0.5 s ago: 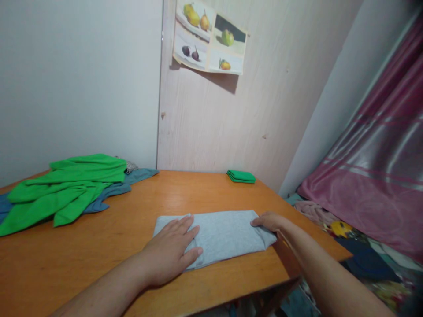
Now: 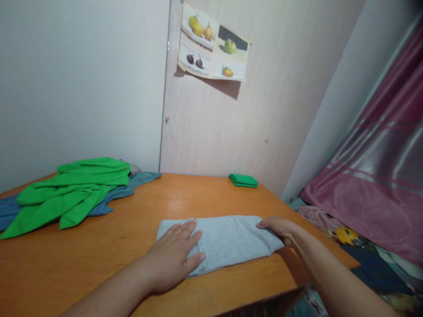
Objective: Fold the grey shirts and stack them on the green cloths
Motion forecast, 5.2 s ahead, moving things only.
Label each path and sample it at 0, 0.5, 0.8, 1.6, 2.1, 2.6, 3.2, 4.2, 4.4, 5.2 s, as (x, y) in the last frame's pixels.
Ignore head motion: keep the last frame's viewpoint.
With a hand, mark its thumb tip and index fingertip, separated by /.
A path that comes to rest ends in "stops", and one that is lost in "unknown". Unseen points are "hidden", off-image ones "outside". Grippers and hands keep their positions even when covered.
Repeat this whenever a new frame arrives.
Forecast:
light grey shirt: (218, 242) (217, 241) (209, 244) (205, 245) (205, 245) (204, 246) (202, 246) (205, 243) stops
right hand: (258, 226)/(257, 228) (245, 220)/(241, 213) (221, 231)/(217, 223) (218, 235)/(213, 228) (213, 219)/(212, 225) (207, 233)/(207, 222) (205, 236)/(205, 223) (236, 262)/(227, 248) (227, 263)/(220, 248) (228, 237)/(227, 243)

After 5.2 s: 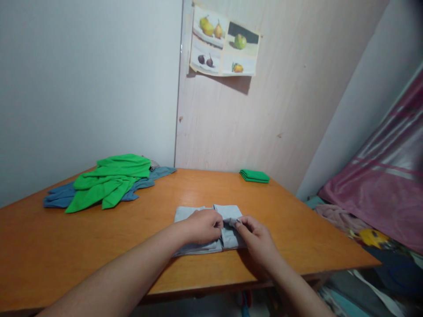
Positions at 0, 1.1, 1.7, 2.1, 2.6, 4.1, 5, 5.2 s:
left hand: (217, 232)/(220, 234) (215, 220)/(219, 221) (229, 234)/(225, 230) (228, 238)/(226, 232) (225, 240)/(225, 233) (225, 242)/(224, 231) (228, 246)/(225, 224) (230, 247)/(226, 220)
right hand: (236, 224)/(235, 229) (226, 253)/(220, 235) (257, 228)/(253, 228) (257, 246)/(249, 236) (255, 244)/(252, 239) (228, 225)/(231, 213) unknown

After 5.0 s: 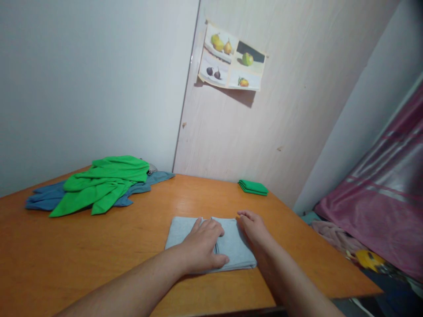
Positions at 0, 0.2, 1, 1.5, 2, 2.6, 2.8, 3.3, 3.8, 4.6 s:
left hand: (226, 265)/(223, 239) (228, 266)/(224, 235) (228, 267)/(222, 238) (228, 267)/(223, 239) (229, 267)/(222, 240) (229, 265)/(222, 231) (229, 265)/(221, 233) (203, 216)/(207, 214) (209, 239)/(208, 223) (209, 239)/(206, 223)

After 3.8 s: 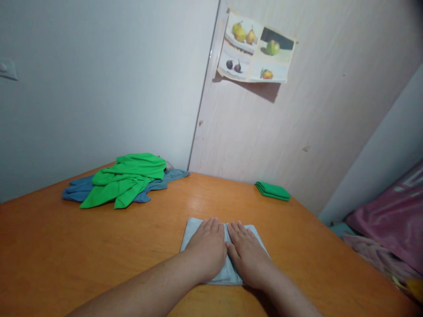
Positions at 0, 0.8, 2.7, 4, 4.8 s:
light grey shirt: (226, 252) (226, 251) (233, 254) (201, 240) (220, 242)
left hand: (225, 244)/(223, 226) (225, 244)/(221, 226) (231, 265)/(230, 247) (185, 302)/(190, 279) outside/(237, 295)

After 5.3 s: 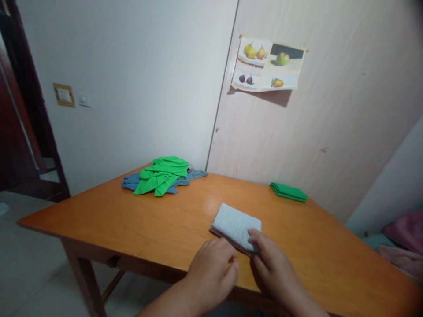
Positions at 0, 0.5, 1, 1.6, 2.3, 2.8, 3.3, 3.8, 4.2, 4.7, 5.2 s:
left hand: (233, 267)/(235, 265) (241, 230)/(243, 218) (235, 239)/(250, 228) (231, 240)/(250, 231) (241, 246)/(249, 229) (242, 245)/(250, 229) (243, 243)/(249, 227) (243, 249)/(253, 231) (244, 255)/(253, 231) (233, 223)/(238, 214) (224, 202)/(226, 205)
right hand: (259, 256)/(249, 236) (272, 249)/(264, 243) (262, 256)/(256, 255) (258, 258)/(249, 255) (251, 248)/(248, 229) (258, 243)/(250, 234) (258, 235)/(252, 225) (260, 230)/(254, 223) (257, 229)/(254, 213) (246, 247)/(249, 222) (254, 241)/(251, 220)

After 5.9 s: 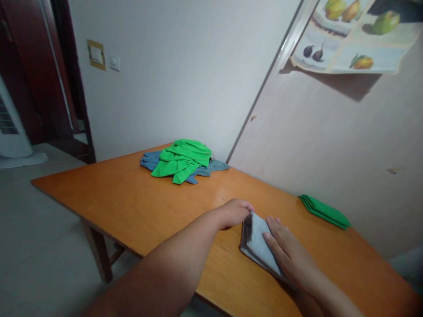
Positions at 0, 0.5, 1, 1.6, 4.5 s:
light grey shirt: (263, 244) (265, 247) (263, 246) (263, 246) (297, 247)
left hand: (248, 216)/(255, 217) (247, 226)/(258, 222) (251, 227)/(254, 223) (251, 224)/(254, 221) unknown
right hand: (264, 237)/(266, 221) (269, 238)/(269, 222) (268, 240)/(268, 223) (265, 242)/(267, 222) (321, 178)/(269, 181)

